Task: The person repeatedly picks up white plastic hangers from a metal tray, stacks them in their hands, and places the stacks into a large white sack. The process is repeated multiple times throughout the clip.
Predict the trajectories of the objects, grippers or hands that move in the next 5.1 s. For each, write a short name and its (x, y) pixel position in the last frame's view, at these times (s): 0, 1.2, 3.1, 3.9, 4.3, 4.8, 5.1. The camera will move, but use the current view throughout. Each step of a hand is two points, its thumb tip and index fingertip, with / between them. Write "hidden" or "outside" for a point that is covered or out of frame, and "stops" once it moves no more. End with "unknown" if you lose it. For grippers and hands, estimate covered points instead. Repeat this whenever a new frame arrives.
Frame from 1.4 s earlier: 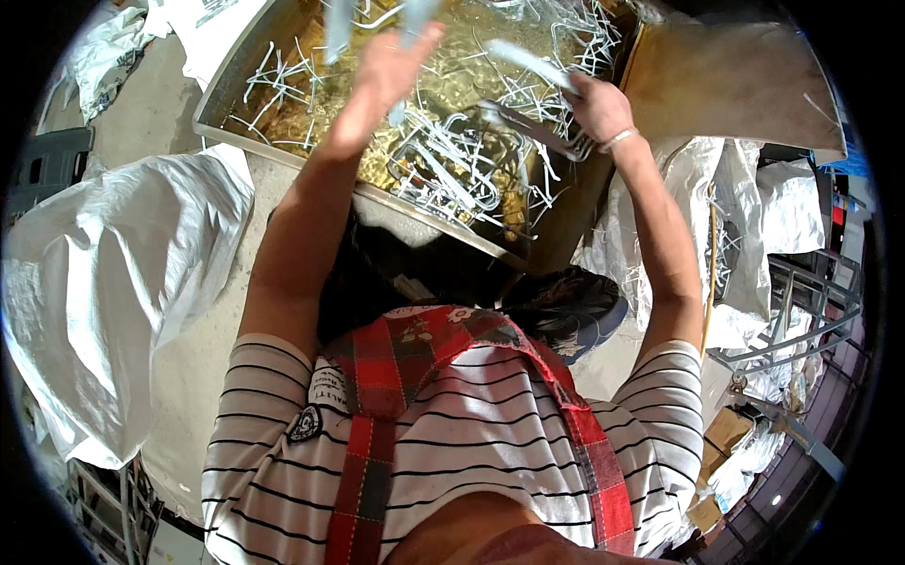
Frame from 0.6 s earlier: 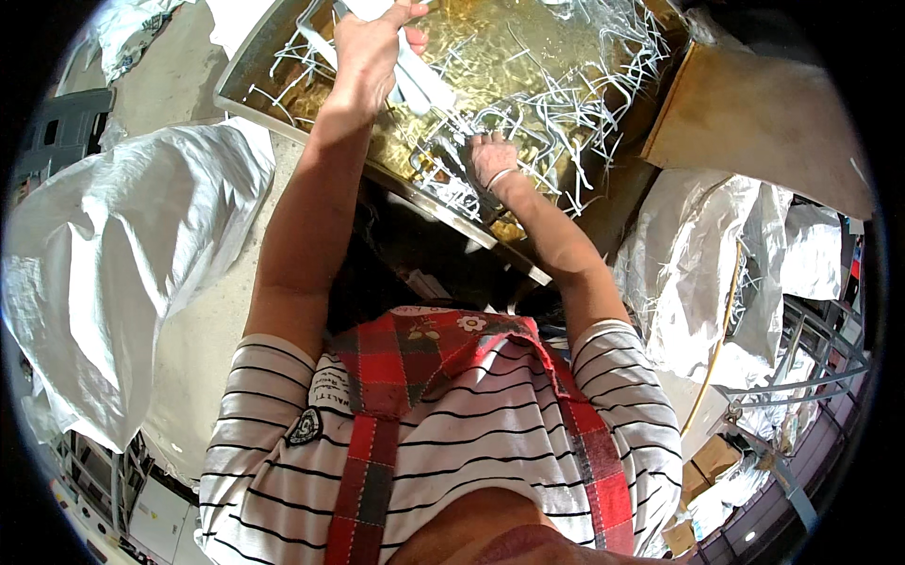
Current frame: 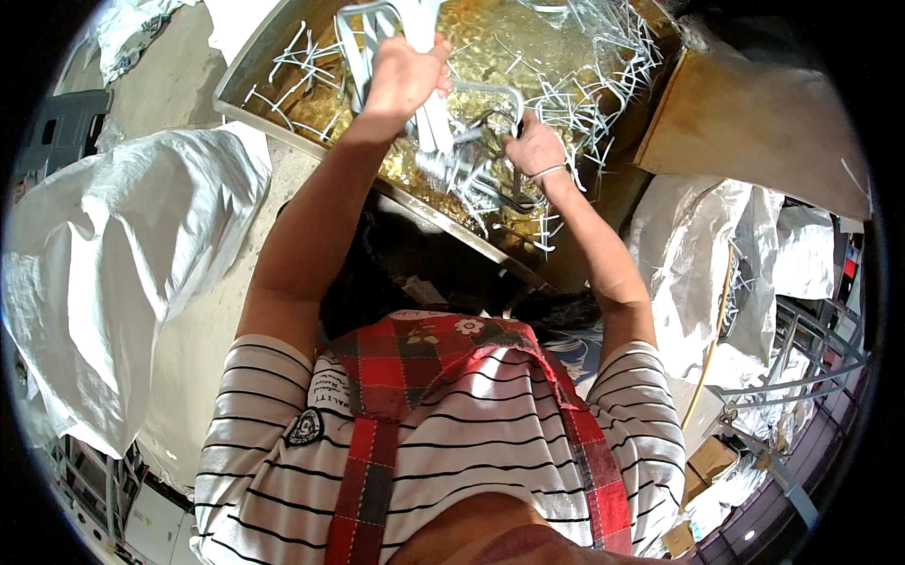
bunch of white plastic hangers: (403, 64) (400, 69) (469, 106) (495, 74) (487, 73) (486, 78) (389, 36)
left hand: (451, 48)/(447, 57) (445, 53)/(446, 46) (505, 104)/(499, 95) (468, 43)/(484, 38) (459, 44)/(477, 42) (457, 42)/(463, 44) (390, 3)/outside
right hand: (506, 136)/(520, 124) (516, 162)/(519, 149) (522, 106)/(537, 108) (552, 129)/(538, 132) (542, 137)/(531, 133) (553, 145)/(543, 142) (611, 176)/(614, 173)

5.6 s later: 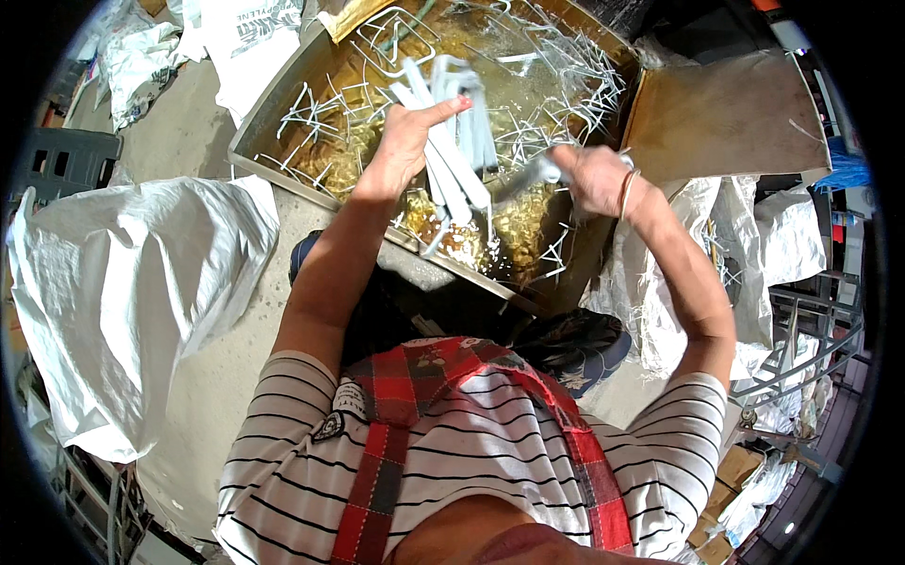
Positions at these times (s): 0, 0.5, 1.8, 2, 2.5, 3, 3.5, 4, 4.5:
bunch of white plastic hangers: (445, 141) (481, 148) (465, 162) (471, 155) (468, 160) (454, 135) (445, 120) (413, 118) (492, 126)
left hand: (457, 102)/(459, 97) (491, 143)/(496, 111) (498, 164)/(491, 144) (497, 167)/(492, 138) (485, 157)/(482, 154) (438, 96)/(452, 104) (418, 89)/(435, 93) (432, 96)/(421, 84) (497, 175)/(501, 148)
right hand: (575, 186)/(560, 160) (547, 146)/(546, 113) (523, 93)/(521, 97) (542, 91)/(537, 94) (563, 90)/(564, 85) (486, 223)/(489, 146) (434, 181)/(456, 135) (531, 252)/(541, 248) (526, 115)/(516, 114)

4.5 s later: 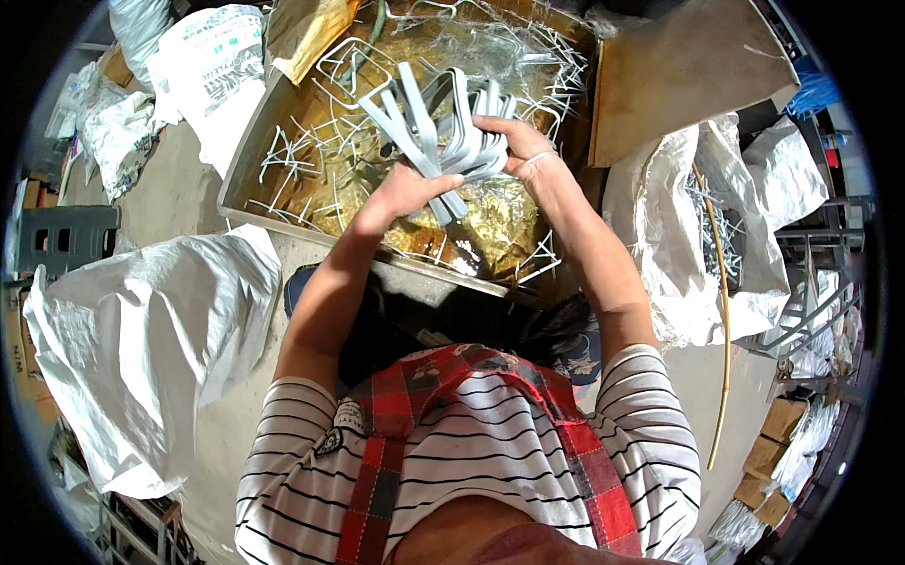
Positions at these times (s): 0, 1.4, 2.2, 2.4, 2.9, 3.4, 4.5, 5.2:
bunch of white plastic hangers: (445, 134) (414, 179) (450, 190) (466, 165) outside (103, 423) (117, 468) hidden
left hand: (460, 180)/(461, 153) (379, 148)/(410, 141) (339, 129)/(348, 127) (315, 133)/(322, 129) (199, 490)/(160, 503) (137, 485)/(129, 473) outside (388, 144)/(373, 121)
right hand: (475, 115)/(468, 117) (449, 176)/(437, 179) (472, 192)/(480, 191) (492, 167)/(501, 168) outside (60, 395)/(55, 379) unknown

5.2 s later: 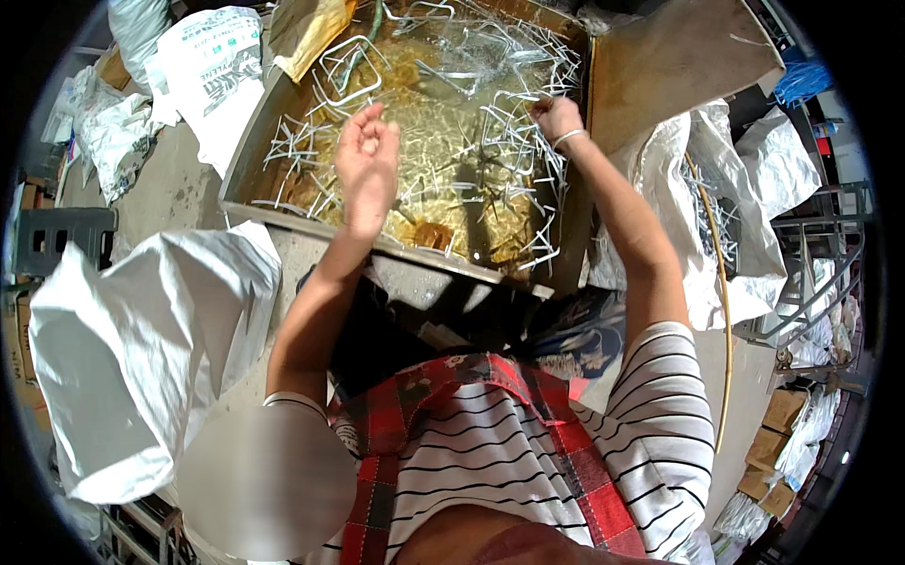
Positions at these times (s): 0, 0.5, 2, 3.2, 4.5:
bunch of white plastic hangers: hidden hidden (341, 111) (380, 129) (304, 131)
white rectangular plastic hanger: (348, 73) (348, 73) (348, 73) (348, 73) (373, 75)
left hand: (398, 128)/(384, 107) (442, 127)/(430, 110) (374, 89)/(383, 107) (408, 118)/(412, 132) (320, 106)/(334, 113)
right hand: (535, 110)/(535, 107) (486, 130)/(492, 132) (577, 88)/(575, 99) (564, 61)/(561, 71) (372, 100)/(382, 101)

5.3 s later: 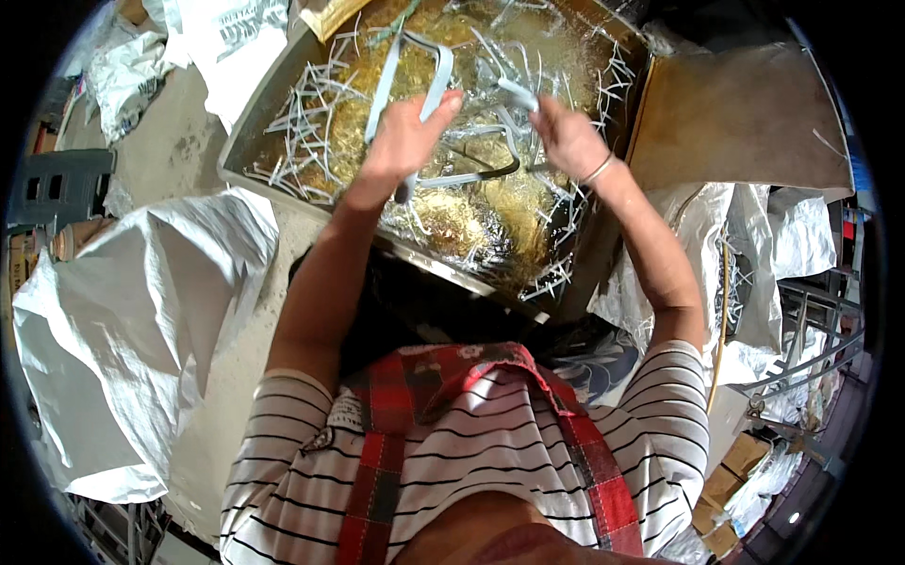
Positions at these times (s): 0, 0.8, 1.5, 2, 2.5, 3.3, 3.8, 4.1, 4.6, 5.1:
bunch of white plastic hangers: (410, 106) (363, 111) (430, 139) (420, 128) (483, 174) (407, 102) (473, 140) (386, 99) (339, 116) (426, 163)
left hand: (458, 105)/(456, 100) (379, 76)/(393, 82) (446, 119)/(450, 121) (450, 119)/(449, 123) (496, 149)/(496, 158) (417, 74)/(420, 73) (488, 161)/(487, 145) (382, 75)/(382, 75) (379, 87)/(378, 93) (462, 137)/(460, 140)
right hand: (530, 120)/(533, 111) (449, 182)/(437, 174) (514, 139)/(522, 128) (546, 177)/(551, 182) (491, 208)/(488, 192) (567, 231)/(568, 233) (524, 148)/(520, 128) (502, 185)/(501, 176) (493, 178)/(503, 185) (475, 206)/(482, 198)

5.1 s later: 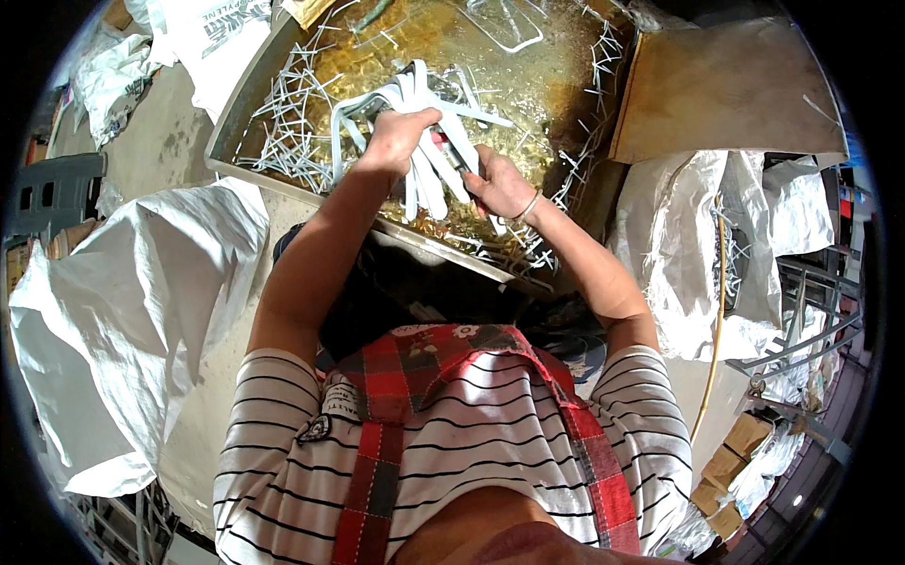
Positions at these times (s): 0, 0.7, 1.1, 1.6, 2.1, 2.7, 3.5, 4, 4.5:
bunch of white plastic hangers: (410, 138) (375, 60) (374, 84) (302, 85) (387, 102) (380, 112) (403, 115) (410, 125) (412, 114)
pair of white plastic hangers: hidden hidden hidden (425, 171) (507, 77) (498, 74) (506, 101) (494, 119) (479, 117)
left hand: (444, 110)/(443, 114) (435, 88)/(431, 74) (400, 73)/(395, 76) (327, 52)/(319, 52) (430, 88)/(428, 86) (413, 80)/(406, 84) (441, 97)/(444, 91) (450, 109)/(458, 107) (439, 98)/(445, 94)
right hand: (460, 179)/(468, 172) (539, 151)/(547, 148) (518, 104)/(520, 93) (465, 182)/(462, 164) (546, 104)/(549, 95) (497, 117)/(524, 112) (565, 91)/(567, 117) (539, 82)/(548, 108) (520, 133)/(507, 137)

